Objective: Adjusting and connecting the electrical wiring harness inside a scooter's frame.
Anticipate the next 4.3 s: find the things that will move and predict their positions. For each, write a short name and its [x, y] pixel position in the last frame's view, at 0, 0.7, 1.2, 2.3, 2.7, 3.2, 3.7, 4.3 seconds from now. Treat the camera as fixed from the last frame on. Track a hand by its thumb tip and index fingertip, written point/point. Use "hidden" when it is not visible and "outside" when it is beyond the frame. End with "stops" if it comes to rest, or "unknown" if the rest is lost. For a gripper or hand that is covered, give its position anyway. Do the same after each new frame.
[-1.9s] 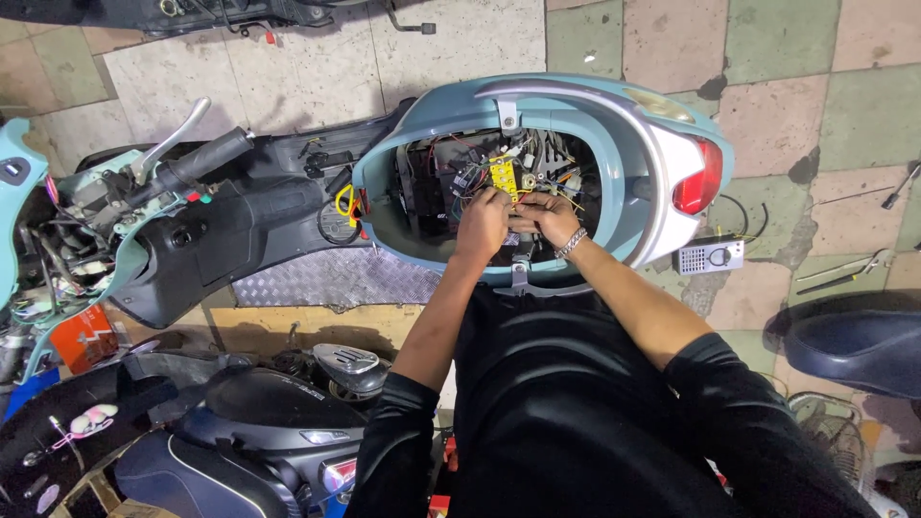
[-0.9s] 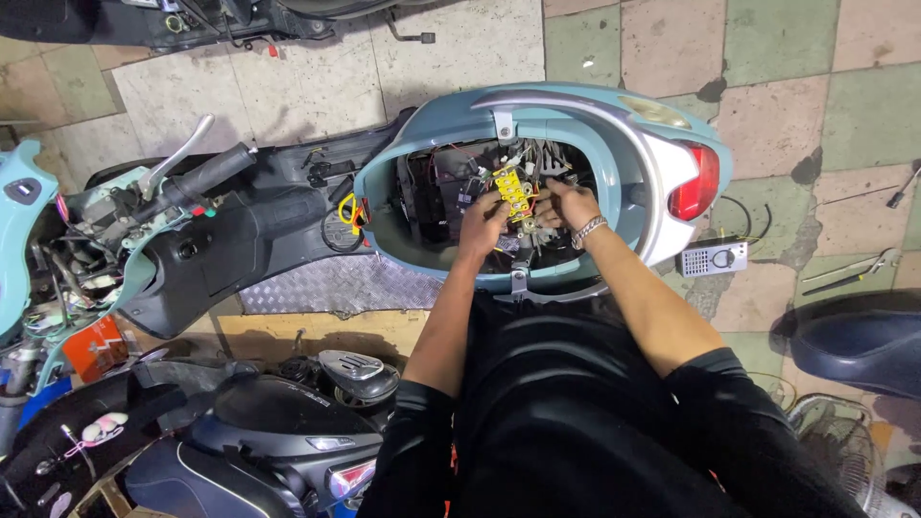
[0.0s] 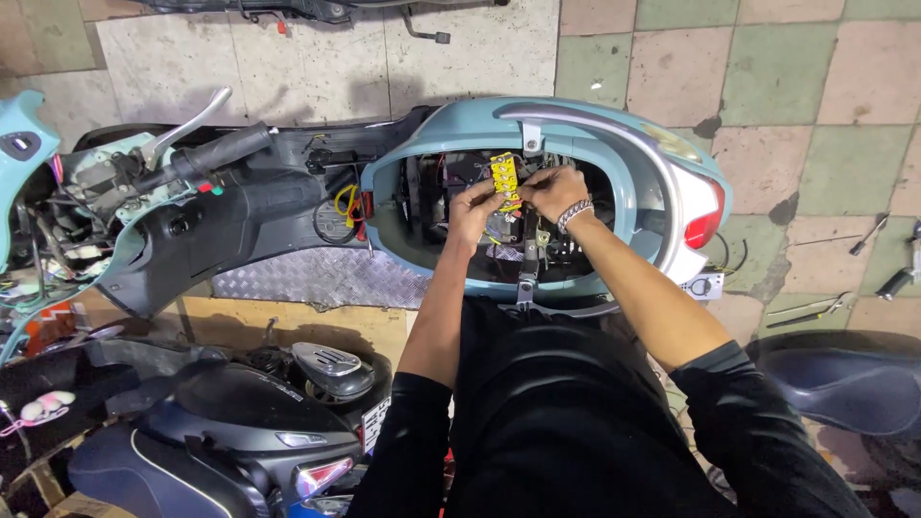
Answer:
yellow terminal block with wires: [505, 181] [505, 184] [517, 194] [513, 194] [509, 195] [511, 197] [508, 195] [513, 204]
left hand: [510, 195]/[502, 180] [508, 198]/[497, 180] [447, 213]/[446, 203] [490, 203]/[488, 199] [498, 218]/[504, 214] [497, 219]/[506, 214] [500, 221]/[502, 214] [505, 220]/[505, 213]
right hand: [519, 191]/[522, 187] [501, 200]/[511, 189] [518, 210]/[523, 198] stops

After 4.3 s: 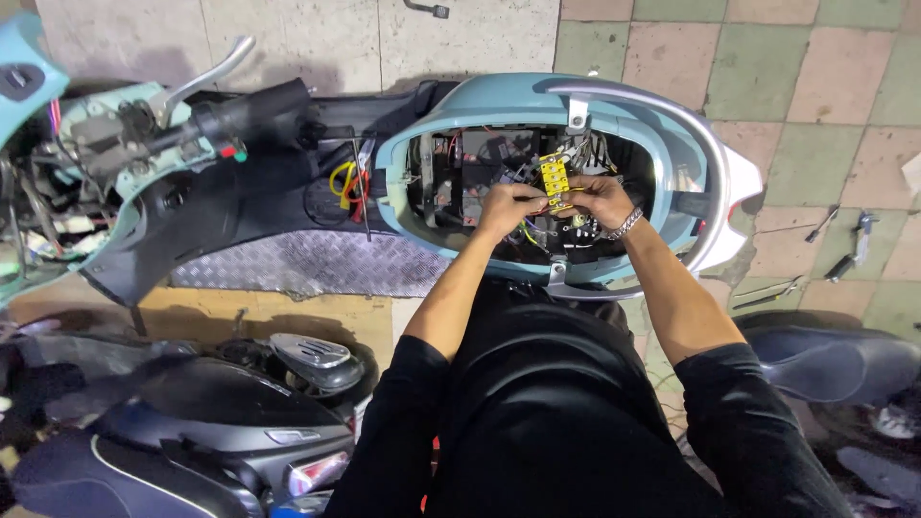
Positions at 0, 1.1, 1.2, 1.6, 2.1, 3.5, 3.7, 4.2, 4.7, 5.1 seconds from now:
yellow terminal block with wires: [555, 184] [613, 183] [613, 185] [572, 179] [552, 178] [544, 172] stops
left hand: [546, 201]/[545, 194] [400, 208]/[403, 208] [400, 208]/[404, 205] [360, 213]/[353, 212] [563, 200]/[559, 195] [554, 193]/[547, 190] [550, 194]/[550, 191] [554, 194]/[543, 191] stops
right hand: [559, 196]/[558, 185] [616, 206]/[613, 193] [617, 206]/[613, 193] [572, 196]/[575, 186] [556, 190]/[558, 176] [553, 186]/[545, 178] stops

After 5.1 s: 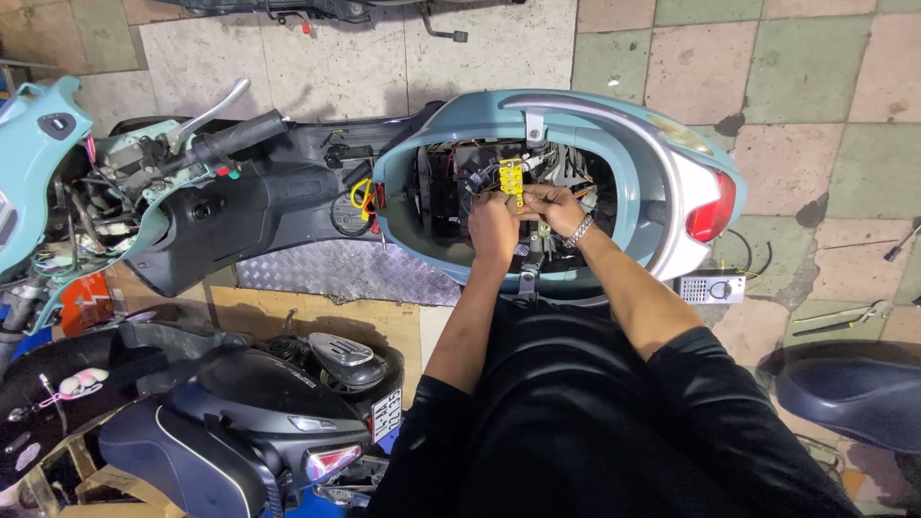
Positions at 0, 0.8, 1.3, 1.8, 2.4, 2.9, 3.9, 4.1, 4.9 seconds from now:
left hand: [513, 202]/[506, 201] [472, 225]/[482, 206] [483, 236]/[490, 220] [496, 194]/[500, 186] [492, 189]/[498, 184] [500, 188]/[496, 178] [503, 183]/[509, 163] stops
right hand: [520, 193]/[514, 190] [526, 194]/[521, 185] [518, 189]/[521, 184] [518, 192]/[523, 180] [519, 194]/[522, 179] [522, 194]/[527, 179] [583, 237]/[586, 225] [588, 224]/[589, 206] [587, 217]/[595, 214]

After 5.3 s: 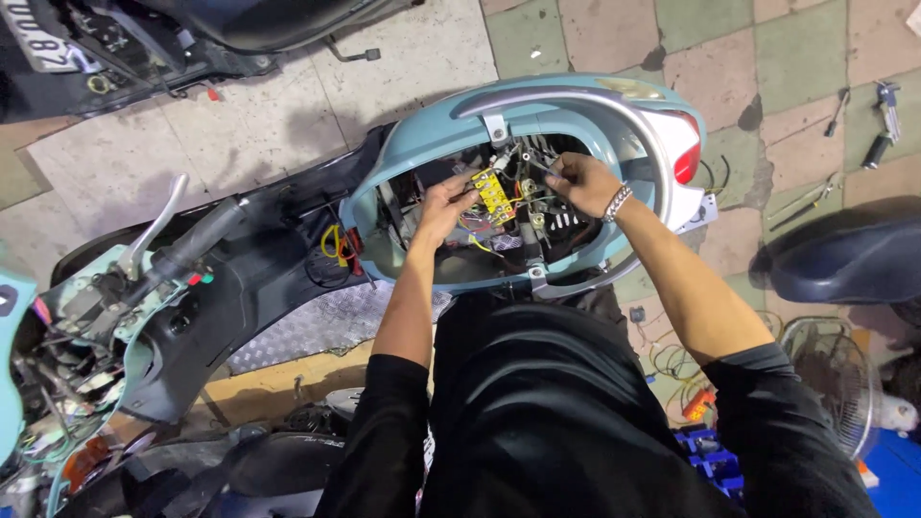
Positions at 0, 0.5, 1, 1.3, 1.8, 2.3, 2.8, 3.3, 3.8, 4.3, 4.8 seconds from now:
yellow terminal block with wires: [494, 196] [492, 197] [494, 198] [496, 200] [496, 199] [497, 201] [496, 201] [491, 201] [487, 208] [494, 201] [520, 197]
cable with green, yellow and blue wires: [544, 168] [534, 160] [536, 153] [529, 156] [517, 164] [515, 161] [529, 181] hidden hidden hidden [549, 158]
left hand: [479, 193]/[476, 169] [476, 193]/[473, 169] [477, 195]/[475, 171] [480, 197]/[479, 174] [478, 200]/[478, 174] [490, 198]/[484, 176] [489, 195]/[482, 184] [490, 192]/[483, 183] [484, 187]/[477, 187] [476, 201]/[457, 186] [385, 278]/[383, 274]
right hand: [547, 184]/[548, 181] [521, 185]/[541, 177] [516, 170]/[530, 178] [509, 173]/[524, 174] [502, 189]/[505, 184] [506, 184]/[519, 167] [511, 183]/[521, 187] [498, 194]/[501, 193] [485, 188]/[486, 180] [507, 186]/[508, 179] [521, 190]/[527, 194]

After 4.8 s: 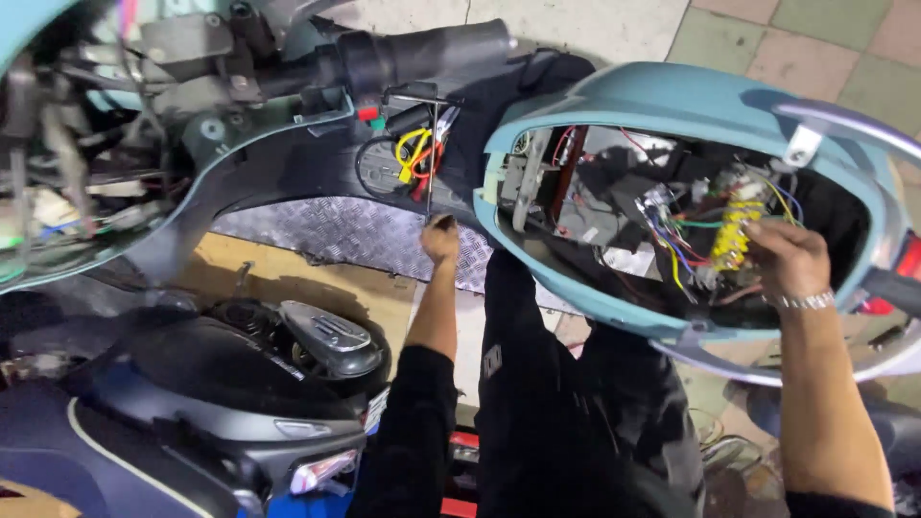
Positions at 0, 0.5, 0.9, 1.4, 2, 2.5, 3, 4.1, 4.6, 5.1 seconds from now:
yellow terminal block with wires: [735, 235] [755, 243] [739, 243] [723, 231] [750, 235] [756, 239] [756, 249] [736, 247] [730, 242] [729, 234]
left hand: [452, 221]/[452, 215] [473, 182]/[465, 192] [462, 186]/[460, 192] [661, 248]/[660, 241] [774, 220]/[773, 217] [769, 223]/[782, 218] [793, 230]/[794, 229] [729, 224]/[774, 237] [745, 228]/[763, 214] [749, 217]/[751, 204]
right hand: [746, 229]/[748, 237] [775, 232]/[772, 239] [758, 234]/[762, 253] [737, 222]/[738, 224] [750, 222]/[736, 224] [758, 222]/[743, 226] [751, 226]/[737, 225] [751, 219]/[741, 216] [749, 216]/[734, 217] [748, 212]/[734, 211]

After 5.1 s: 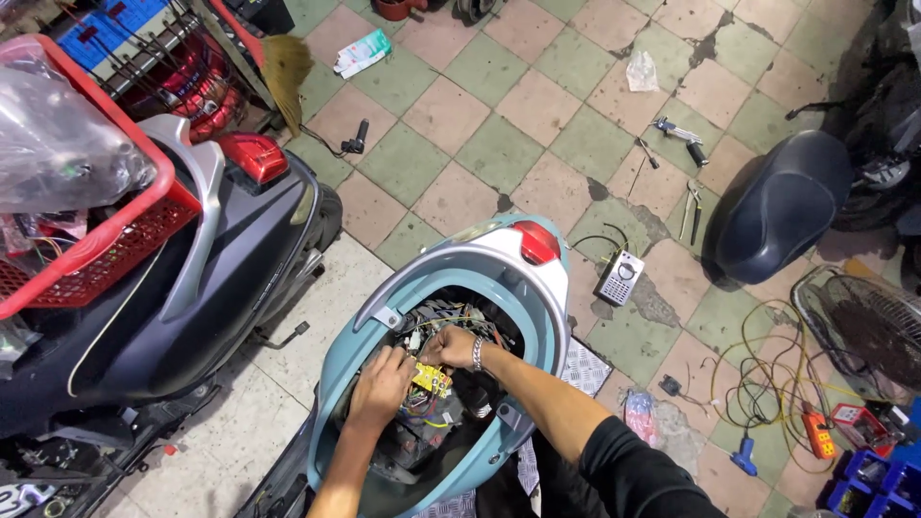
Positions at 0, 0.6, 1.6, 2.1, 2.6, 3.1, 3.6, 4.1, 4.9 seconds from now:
left hand: [414, 370]/[410, 362] [408, 369]/[410, 366] [402, 375]/[403, 361] [393, 378]/[401, 359] [404, 368]/[400, 368] [415, 376]/[416, 374] [426, 383]/[424, 386] [437, 429]/[434, 429] [445, 376]/[428, 383]
right hand: [417, 363]/[420, 364] [417, 362]/[419, 363] [412, 357]/[418, 366] [409, 355]/[415, 362] [411, 356]/[414, 363] [422, 365]/[424, 369] [424, 367]/[426, 371] [481, 344]/[474, 344] [461, 341]/[470, 338]

